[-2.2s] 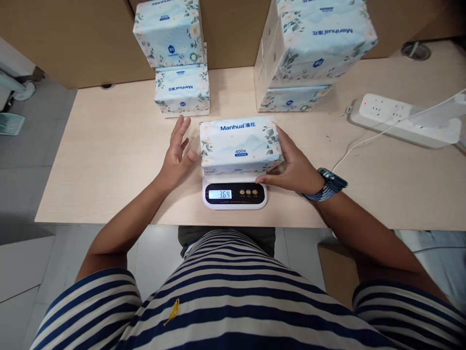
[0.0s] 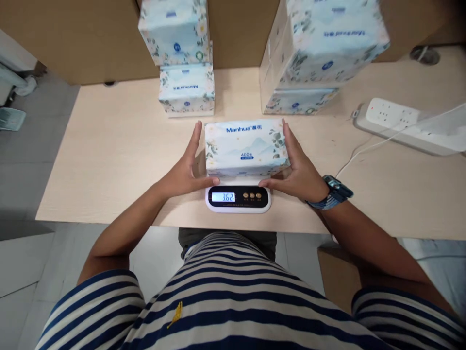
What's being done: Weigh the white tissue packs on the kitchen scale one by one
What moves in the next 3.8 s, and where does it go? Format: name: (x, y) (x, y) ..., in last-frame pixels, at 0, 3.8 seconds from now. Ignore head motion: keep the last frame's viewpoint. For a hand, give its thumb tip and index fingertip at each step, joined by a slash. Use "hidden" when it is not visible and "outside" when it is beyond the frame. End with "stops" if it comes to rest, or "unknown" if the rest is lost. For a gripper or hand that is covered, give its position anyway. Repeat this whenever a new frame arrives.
white floral tissue pack: (332, 46) (246, 139)
left hand: (216, 192)/(203, 125) (190, 152)/(215, 127)
right hand: (266, 192)/(282, 120) (290, 165)/(285, 121)

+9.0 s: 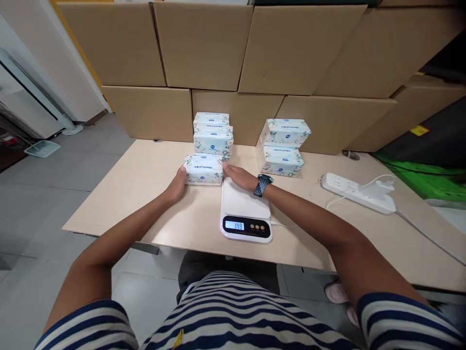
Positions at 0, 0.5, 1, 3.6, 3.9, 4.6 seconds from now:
white floral tissue pack: (282, 160) (282, 160) (295, 145) (253, 187) (254, 187) (207, 152)
left hand: (184, 166)/(196, 162) (255, 166)/(245, 143) (260, 134)/(282, 133) unknown

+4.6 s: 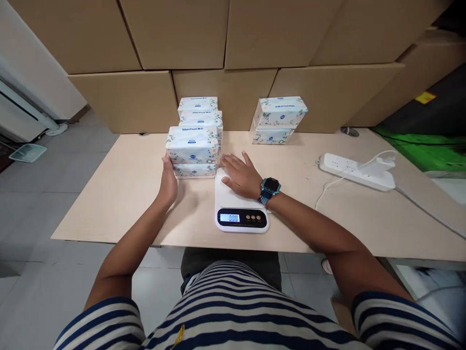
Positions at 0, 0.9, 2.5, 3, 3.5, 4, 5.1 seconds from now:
white floral tissue pack: (280, 113) (280, 113) (280, 113) (280, 113) (280, 113) (297, 89) (264, 175)
left hand: (160, 157)/(179, 143) (231, 195)/(226, 175) (162, 118)/(190, 124) unknown
right hand: (218, 179)/(216, 163) (269, 174)/(269, 165) unknown

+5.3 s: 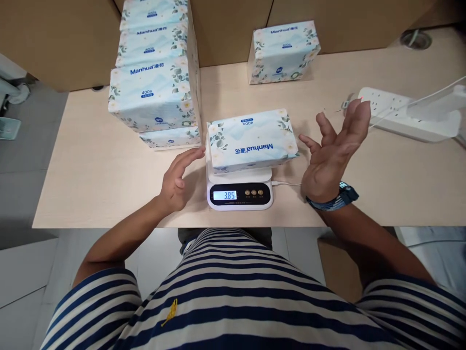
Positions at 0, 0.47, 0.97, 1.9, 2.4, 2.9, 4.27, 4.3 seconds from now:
white floral tissue pack: (251, 141) (251, 141) (251, 141) (164, 168) stops
white floral tissue pack: (283, 52) (283, 52) (283, 52) (283, 52) (283, 52) outside (242, 144) (242, 144)
left hand: (174, 187)/(200, 153) (178, 186)/(202, 152) (193, 185)/(201, 145) (147, 194)/(153, 161) (287, 78)/(263, 51) (275, 54)/(286, 7) (143, 165)/(139, 149) (143, 166)/(138, 150)
right hand: (348, 152)/(364, 102) (343, 148)/(354, 97) (331, 145)/(337, 106) (201, 193)/(186, 165) unknown

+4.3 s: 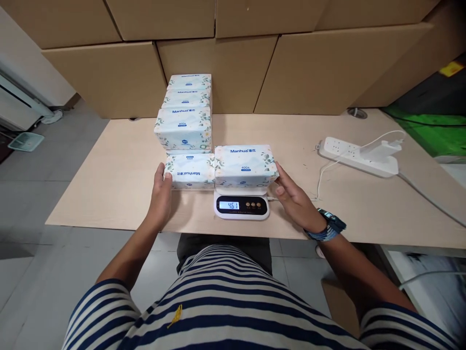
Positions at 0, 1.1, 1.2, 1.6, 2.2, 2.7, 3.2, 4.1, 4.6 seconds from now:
white floral tissue pack: (245, 165) (250, 161) (251, 156) (190, 154) stops
left hand: (168, 171)/(162, 162) (224, 205)/(220, 162) (212, 215)/(207, 161) (160, 175)/(148, 142) (273, 235)/(286, 211) (276, 229)/(286, 192) (323, 228)/(317, 194) (163, 179)/(150, 155) (142, 165)/(174, 152)
right hand: (274, 189)/(273, 159) (277, 207)/(284, 157) (283, 213)/(295, 153) (217, 202)/(220, 152) (222, 192)/(212, 174) (221, 190)/(214, 170) (222, 192)/(216, 170) (230, 191)/(229, 156) (221, 193)/(212, 157)

